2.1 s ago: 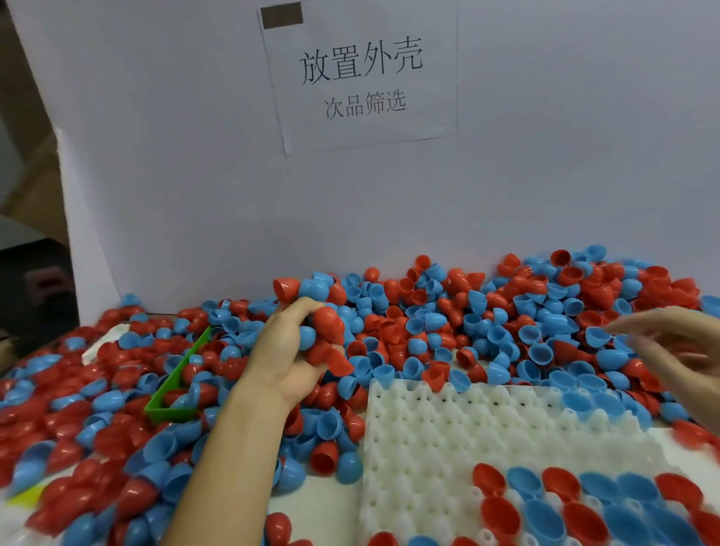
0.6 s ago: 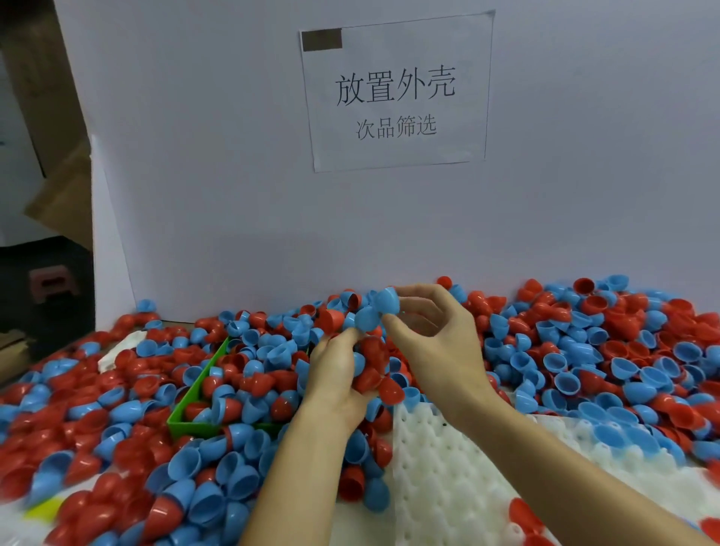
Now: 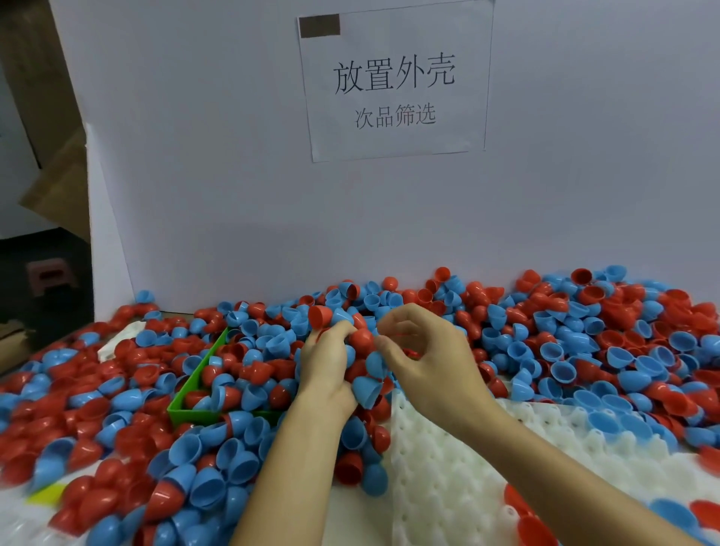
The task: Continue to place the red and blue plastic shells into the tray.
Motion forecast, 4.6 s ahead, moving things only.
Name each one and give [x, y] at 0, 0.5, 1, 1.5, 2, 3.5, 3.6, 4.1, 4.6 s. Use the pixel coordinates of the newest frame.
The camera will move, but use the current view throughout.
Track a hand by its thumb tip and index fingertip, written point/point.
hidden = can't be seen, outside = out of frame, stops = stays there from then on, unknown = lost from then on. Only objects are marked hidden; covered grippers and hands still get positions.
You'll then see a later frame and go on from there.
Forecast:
handful of red and blue shells: [354, 347] [353, 342] [348, 342] [368, 343] [403, 344] [381, 342] stops
blue plastic shell: hidden hidden [444, 347] [489, 531] [496, 533] stops
blue plastic shell: hidden hidden [454, 381] [481, 498] [484, 493] stops
red plastic shell: hidden hidden hidden hidden hidden [471, 490] [464, 491] [461, 530] [458, 531]
red plastic shell: hidden hidden hidden hidden hidden [439, 474] [432, 488] [453, 503] [449, 493]
left hand: [359, 327]/[361, 320] [362, 330]/[366, 323] [353, 321]/[356, 311] [370, 320]/[373, 311] [410, 327]/[409, 318] [389, 329]/[392, 324] stops
right hand: [374, 336]/[374, 329] [369, 328]/[366, 365] [440, 371]/[440, 368] [496, 510]/[508, 511] [470, 421]/[476, 432] [471, 465]/[444, 466] [475, 463]/[433, 474] [454, 505]/[440, 497] [452, 488]/[411, 463]

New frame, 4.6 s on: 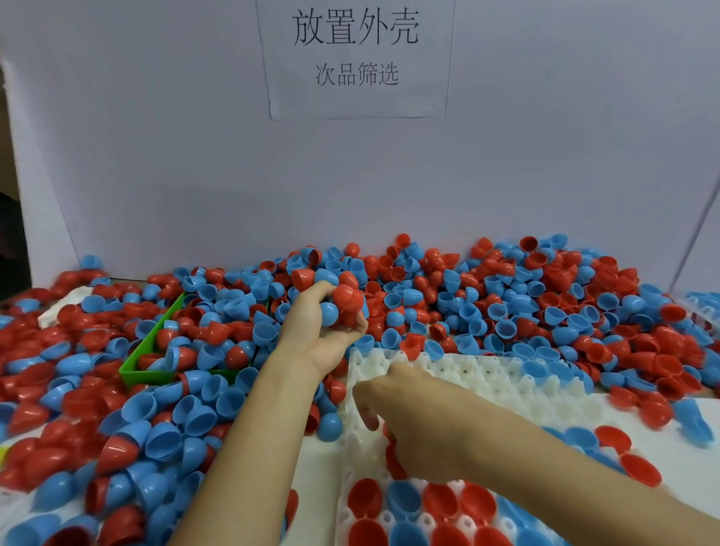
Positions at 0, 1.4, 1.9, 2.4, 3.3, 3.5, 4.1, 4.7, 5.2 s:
handful of red and blue shells: [340, 301] [357, 308] [356, 313] [337, 303] [363, 311] [367, 325] stops
red plastic shell: hidden [391, 293] [401, 304] [408, 322] [366, 456] stops
red plastic shell: hidden hidden hidden [408, 342] [366, 427] stops
red plastic shell: hidden hidden hidden hidden [357, 283] [368, 290] [372, 281] [547, 342] [587, 362]
red plastic shell: hidden hidden hidden hidden hidden hidden hidden [532, 329] [575, 339]
left hand: [347, 287]/[348, 282] [370, 298]/[367, 293] [369, 301]/[373, 295] [345, 295]/[333, 296] [376, 309]/[388, 291] [387, 316]/[394, 314] [381, 319]/[397, 310] [372, 313]/[381, 300] [370, 313]/[380, 299]
right hand: [399, 428]/[363, 409] [396, 280]/[378, 287] [393, 301]/[380, 305] [408, 323]/[409, 335] [389, 276]/[387, 288] [368, 281]/[371, 281] [387, 270]/[391, 278] [545, 348]/[533, 347] [581, 337]/[569, 347]

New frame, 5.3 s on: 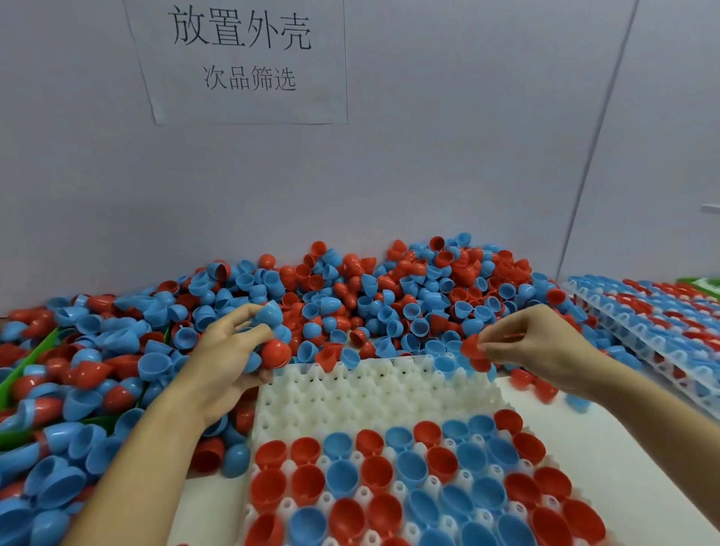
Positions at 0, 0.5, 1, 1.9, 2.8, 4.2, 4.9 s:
handful of red and blue shells: [270, 344] [272, 345] [289, 344] [292, 350] [288, 351] [290, 344] [271, 332]
red plastic shell: [480, 359] [491, 400] stops
blue plastic shell: hidden hidden [286, 313] [301, 311] [352, 313] [466, 400] [466, 400]
blue plastic shell: hidden hidden hidden hidden [338, 291] [451, 382] [451, 382]
blue plastic shell: hidden hidden hidden hidden hidden [309, 322] [293, 299]
left hand: [278, 329]/[287, 310] [279, 330]/[289, 313] [295, 330]/[303, 315] [300, 322]/[288, 283] [300, 328]/[297, 305] [293, 327]/[299, 297] [279, 311]/[282, 287]
right hand: [471, 352]/[472, 353] [487, 379]/[449, 375] [419, 342]/[405, 339] [302, 320]/[304, 313] [354, 304]/[347, 309] [439, 364]/[430, 354] [308, 325]/[305, 301]

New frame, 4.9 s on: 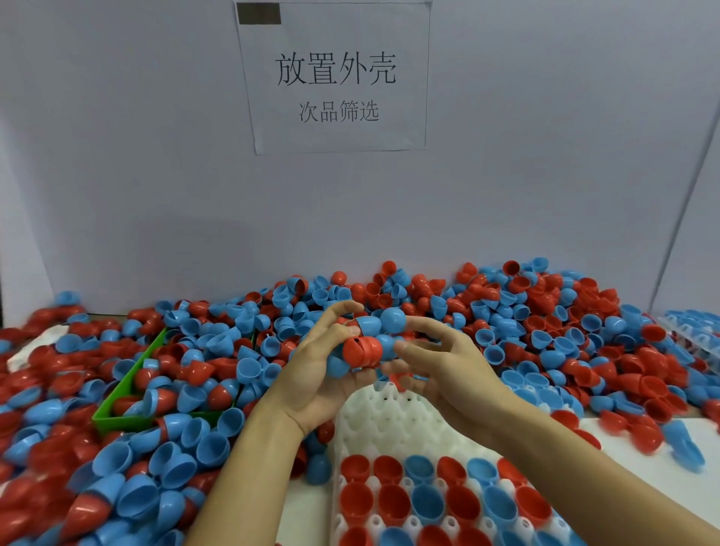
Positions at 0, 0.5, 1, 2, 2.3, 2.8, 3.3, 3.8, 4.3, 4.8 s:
handful of red and blue shells: [360, 349] [359, 343] [344, 340] [381, 363] [374, 359] [359, 356] [366, 359] [365, 356] [363, 356] [360, 353]
blue plastic shell: [393, 321] [396, 319] [469, 329] [529, 441] [529, 441] [529, 441] [529, 441] hidden hidden hidden
blue plastic shell: hidden hidden hidden [395, 341] [392, 335] [429, 381] hidden hidden hidden hidden
red plastic shell: hidden hidden hidden hidden hidden hidden hidden hidden [374, 344] [386, 437]
left hand: [369, 329]/[372, 307] [358, 320]/[374, 308] [349, 322]/[358, 309] [386, 342]/[399, 328] [376, 337]/[391, 318] [359, 336]/[371, 329] [367, 337]/[380, 330] [366, 332]/[376, 322] [366, 323]/[381, 317] [372, 327]/[386, 330]
right hand: [392, 345]/[388, 321] [389, 345]/[387, 325] [471, 326]/[464, 332] [406, 338]/[397, 334] [391, 330]/[385, 335] [427, 372]/[423, 373] [382, 319]/[375, 309] [369, 368]/[370, 333] [381, 325]/[375, 319] [388, 329]/[378, 317]

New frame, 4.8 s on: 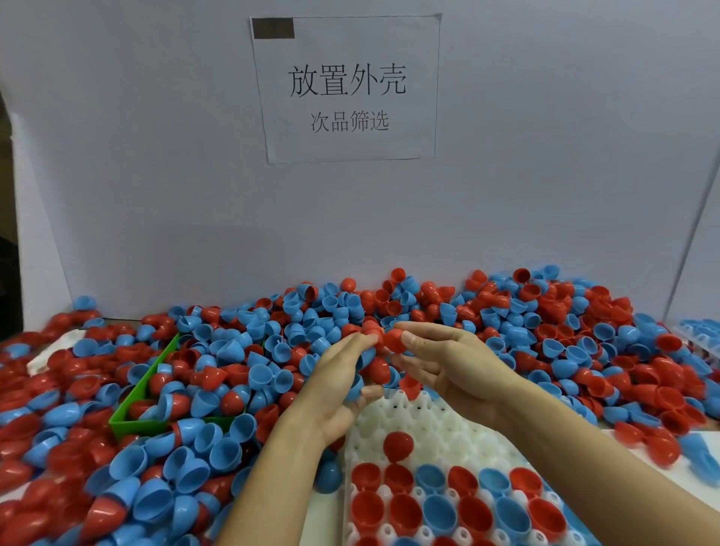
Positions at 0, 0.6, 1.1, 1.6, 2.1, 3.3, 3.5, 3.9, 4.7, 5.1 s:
handful of red and blue shells: [370, 360] [352, 363] [345, 359] [353, 362] [355, 362] [381, 378] [378, 372] [373, 376] [370, 368] [372, 369]
red plastic shell: [397, 446] [397, 446] [402, 398] [434, 350] [233, 307] hidden hidden hidden hidden hidden
red plastic shell: hidden hidden hidden hidden hidden [400, 349] [439, 314] [267, 282] hidden hidden
left hand: [382, 335]/[397, 338] [360, 325]/[367, 329] [353, 324]/[359, 327] [363, 328]/[368, 334] [362, 330]/[370, 335] [400, 346]/[406, 325] [390, 341]/[389, 326] [379, 344]/[387, 343] [379, 330]/[390, 334] [382, 330]/[392, 339]
right hand: [398, 337]/[389, 325] [407, 351]/[401, 341] [403, 396]/[391, 389] [433, 348]/[424, 339] [275, 269]/[293, 234] [385, 332]/[384, 342] [442, 298]/[436, 302] [295, 266]/[320, 232] [392, 325]/[403, 322] [375, 331]/[375, 332]

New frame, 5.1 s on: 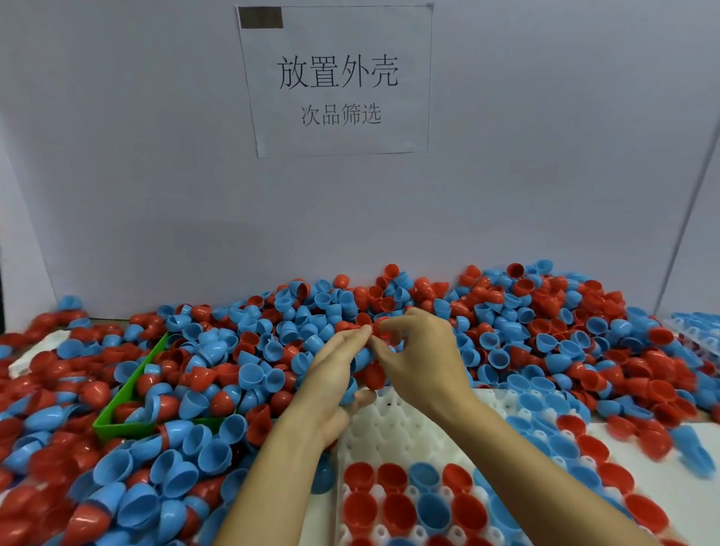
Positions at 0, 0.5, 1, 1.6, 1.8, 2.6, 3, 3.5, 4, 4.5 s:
handful of red and blue shells: [364, 367] [362, 371] [364, 373] [369, 371] [361, 369] [375, 365] [382, 375] [355, 370] [379, 365] [377, 345]
red plastic shell: [385, 331] [496, 346] [504, 448] stops
blue plastic shell: hidden hidden hidden hidden hidden [400, 344] [411, 351] [428, 347] [429, 353] [448, 389]
blue plastic shell: hidden hidden hidden hidden hidden [390, 366] [396, 351] [371, 341] [408, 352] [406, 334]
left hand: [375, 327]/[384, 335] [373, 332]/[380, 340] [376, 339]/[383, 346] [379, 324]/[384, 354] [368, 315]/[386, 343] [376, 353]/[389, 331] [405, 339]/[412, 337] [374, 324]/[375, 332] [420, 354]/[417, 336] [420, 342]/[405, 331]
right hand: [368, 328]/[368, 330] [491, 339]/[483, 343] [512, 433]/[506, 435] [386, 369]/[384, 338] [369, 353]/[365, 337] [404, 339]/[391, 334] [400, 341]/[396, 336] [426, 343]/[423, 339] [413, 346]/[402, 340] [413, 334]/[412, 358]

